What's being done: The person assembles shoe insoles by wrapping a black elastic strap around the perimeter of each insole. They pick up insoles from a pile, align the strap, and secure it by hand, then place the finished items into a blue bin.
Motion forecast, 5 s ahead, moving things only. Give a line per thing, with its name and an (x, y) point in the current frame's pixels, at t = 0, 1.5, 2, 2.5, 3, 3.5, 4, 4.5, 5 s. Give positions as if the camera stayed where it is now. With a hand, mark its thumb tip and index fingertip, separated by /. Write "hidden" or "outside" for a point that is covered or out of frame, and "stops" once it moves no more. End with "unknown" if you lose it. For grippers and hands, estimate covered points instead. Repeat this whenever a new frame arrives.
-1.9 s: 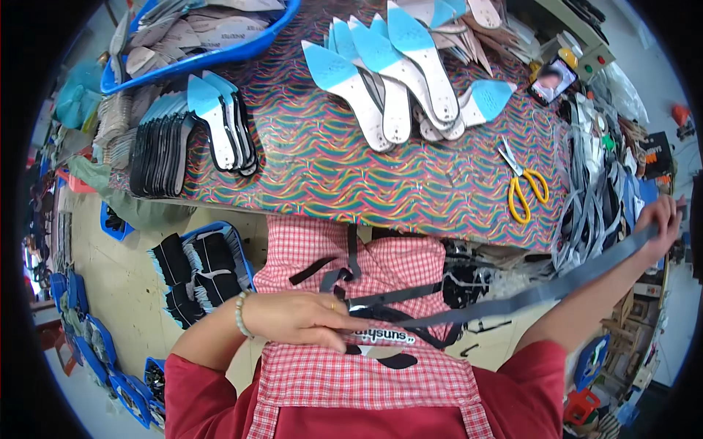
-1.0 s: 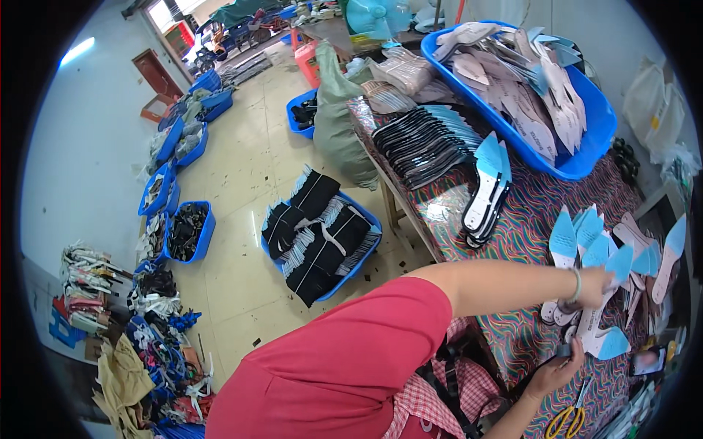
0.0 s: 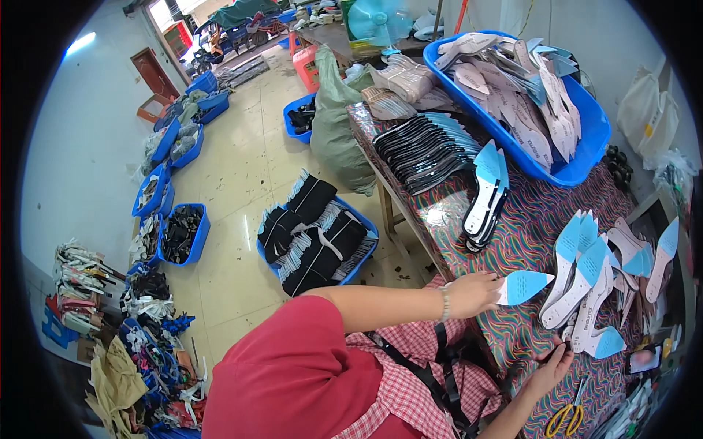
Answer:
white insole with blue toe: (510, 290) (532, 314) (547, 322) (543, 302) (547, 312) (536, 287) (539, 298) (547, 363) (552, 345)
black elastic strap: (546, 358) (512, 350) (522, 351) (526, 339) (531, 349) (514, 353) (534, 353) (531, 363) (557, 312)
left hand: (491, 308)/(508, 283) (521, 323)/(525, 315) (539, 333)/(553, 324) (549, 299)/(553, 302) (546, 336)/(551, 319) (548, 312)/(542, 330) (543, 271)/(553, 298) (512, 371)/(529, 362) (555, 345)/(556, 331)
right hand: (562, 345)/(564, 337) (520, 339)/(524, 337) (535, 346)/(536, 334) (511, 356)/(508, 351) (532, 361)/(532, 358) (521, 352)/(532, 335) (507, 355)/(518, 344) (525, 384)/(556, 355) (529, 357)/(540, 354)

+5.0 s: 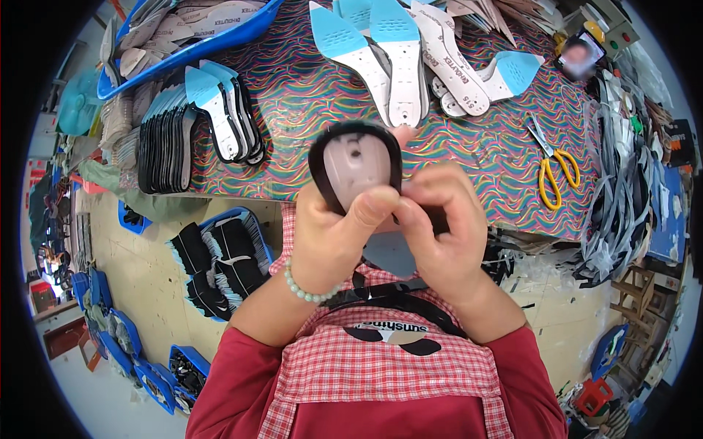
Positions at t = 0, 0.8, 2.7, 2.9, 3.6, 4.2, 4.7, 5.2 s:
white insole with blue toe: (368, 198) (346, 188) (334, 123) (330, 124) (340, 131) (354, 208) (289, 225) (216, 108)
yellow-handled scissors: (552, 161) (552, 161) (551, 205) (506, 243) (498, 189) (543, 169) stops
black elastic strap: (354, 127) (295, 59) (284, 36) (276, 30) (310, 28) (301, 163) (197, 295) (264, 144)
left hand: (385, 183)/(392, 143) (367, 174)/(385, 181) (336, 117)/(359, 115) (326, 116)/(355, 111) (346, 127)/(374, 132) (274, 156)/(334, 111) (202, 243)/(216, 224) (358, 169)/(353, 116)
right hand: (395, 208)/(404, 194) (429, 213)/(419, 216) (537, 198)/(557, 170) (478, 241)/(503, 185) (482, 200)/(507, 163) (413, 218)/(414, 216) (436, 197)/(435, 188) (441, 259)/(427, 237)

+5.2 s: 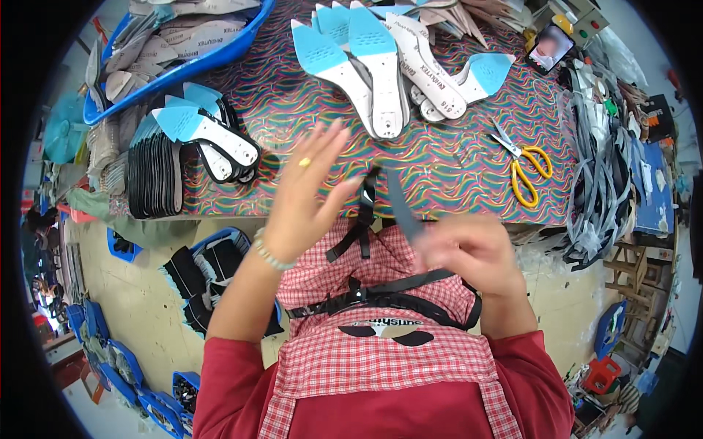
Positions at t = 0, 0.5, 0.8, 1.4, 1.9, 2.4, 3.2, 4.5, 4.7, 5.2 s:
white insole with blue toe: (380, 68) (372, 60) (342, 71) (336, 159) (341, 195) (343, 198) (378, 151) (250, 179) (285, 163) (351, 190)
black elastic strap: (404, 214) (420, 168) (386, 179) (391, 225) (400, 229) (384, 223) (418, 166) (362, 204) (382, 165) (389, 154)
left hand: (348, 178)/(340, 129) (388, 116)/(367, 82) (333, 84)/(335, 66) (336, 170)/(326, 145) (355, 193)/(356, 178) (369, 197)/(373, 174) (396, 146)/(377, 115) (241, 141)/(267, 147) (311, 166)/(334, 164) (364, 218)/(363, 200)
right hand: (434, 252)/(419, 234) (435, 122)/(422, 103) (390, 106)/(384, 98) (401, 195)/(395, 195) (389, 197)/(390, 183) (385, 202)/(382, 190) (419, 187)/(415, 184) (362, 229)/(370, 190) (383, 192)/(387, 171) (419, 199)/(416, 131)

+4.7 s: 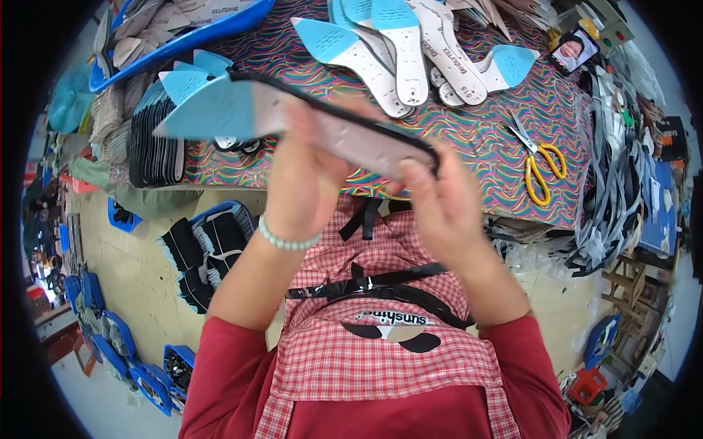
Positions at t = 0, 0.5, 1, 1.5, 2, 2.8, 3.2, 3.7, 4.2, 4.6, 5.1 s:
white insole with blue toe: (302, 124) (375, 157) (363, 158) (377, 172) (371, 153) (313, 162) (316, 20) (334, 139) (349, 151) (392, 133) (347, 176)
yellow-handled scissors: (537, 157) (537, 157) (537, 157) (537, 157) (537, 157) (537, 157) (541, 165) (522, 212) (440, 220) (548, 153) (548, 153)
black elastic strap: (406, 138) (420, 124) (344, 105) (340, 64) (333, 34) (305, 37) outside (274, 53) (312, 45) (370, 7) (317, 108)
left hand: (331, 130)/(355, 131) (383, 191)/(384, 172) (385, 148)/(380, 120) (372, 125)/(401, 134) (390, 153)/(400, 162) (343, 159)/(364, 169) outside (345, 120)/(367, 121) (359, 123)/(383, 131) (423, 158)/(427, 157) (255, 106)/(344, 58)
right hand: (404, 168)/(409, 147) (450, 174)/(453, 103) (391, 177)/(401, 164) (401, 198)/(421, 197) (420, 199)/(415, 202) (478, 161)/(473, 138) (548, 180)/(556, 163) (504, 220)/(521, 183) (425, 229)/(443, 176) (435, 192)/(430, 195) (406, 203)/(408, 207)

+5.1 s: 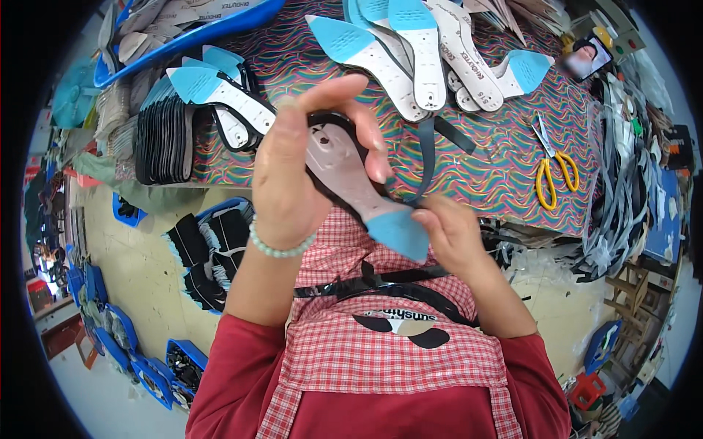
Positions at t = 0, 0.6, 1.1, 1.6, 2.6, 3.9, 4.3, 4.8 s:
white insole with blue toe: (360, 189) (244, 94) (229, 79) stops
white insole with blue toe: (422, 44) (422, 44) (422, 44) (409, 36) (375, 50) (341, 134) (332, 155) (368, 147)
black elastic strap: (327, 116) (288, 123) (265, 128) stops
black elastic strap: (426, 154) (429, 146) (473, 258) (433, 144) (409, 183) (452, 245) (523, 190) (413, 198)
left hand: (265, 121)/(357, 66) (279, 201)/(289, 94) (428, 295)/(431, 276) (435, 68)/(399, 32) (418, 33)/(414, 21) (359, 190)/(347, 137) (386, 255)/(397, 244) (359, 163)/(352, 138)
right hand: (417, 210)/(419, 214) (414, 169)/(419, 162) (601, 199)/(594, 178) (462, 73)/(451, 74) (387, 125)/(379, 113) (474, 231)/(461, 225) (647, 136)/(646, 126) (412, 181)/(406, 167)

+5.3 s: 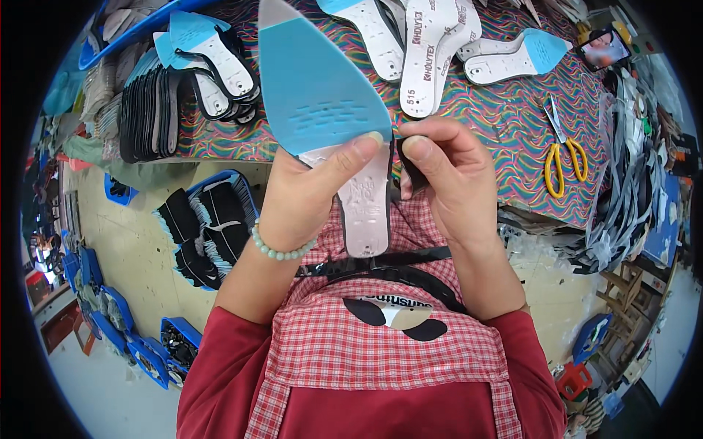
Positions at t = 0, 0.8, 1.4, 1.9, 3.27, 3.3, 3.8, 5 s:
white insole with blue toe: (335, 132) (360, 121) (344, 107) (399, 108) (413, 175) (420, 176) (424, 186) (419, 196)
black elastic strap: (412, 170) (394, 173) (407, 152) (432, 209) (451, 168) (458, 170) (456, 168) (397, 103)
left hand: (366, 142)/(365, 114) (389, 122)/(417, 106) (374, 72)/(392, 65) (420, 142)/(417, 125) (408, 186)/(405, 164) (403, 180)/(403, 156) (420, 203)/(415, 184) (430, 163)/(421, 111)
right hand: (412, 147)/(407, 134) (405, 142)/(391, 129) (399, 176)/(406, 176) (439, 145)/(436, 139) (457, 185)/(461, 154) (459, 194)/(463, 159) (477, 205)/(480, 177) (442, 187)/(446, 178)

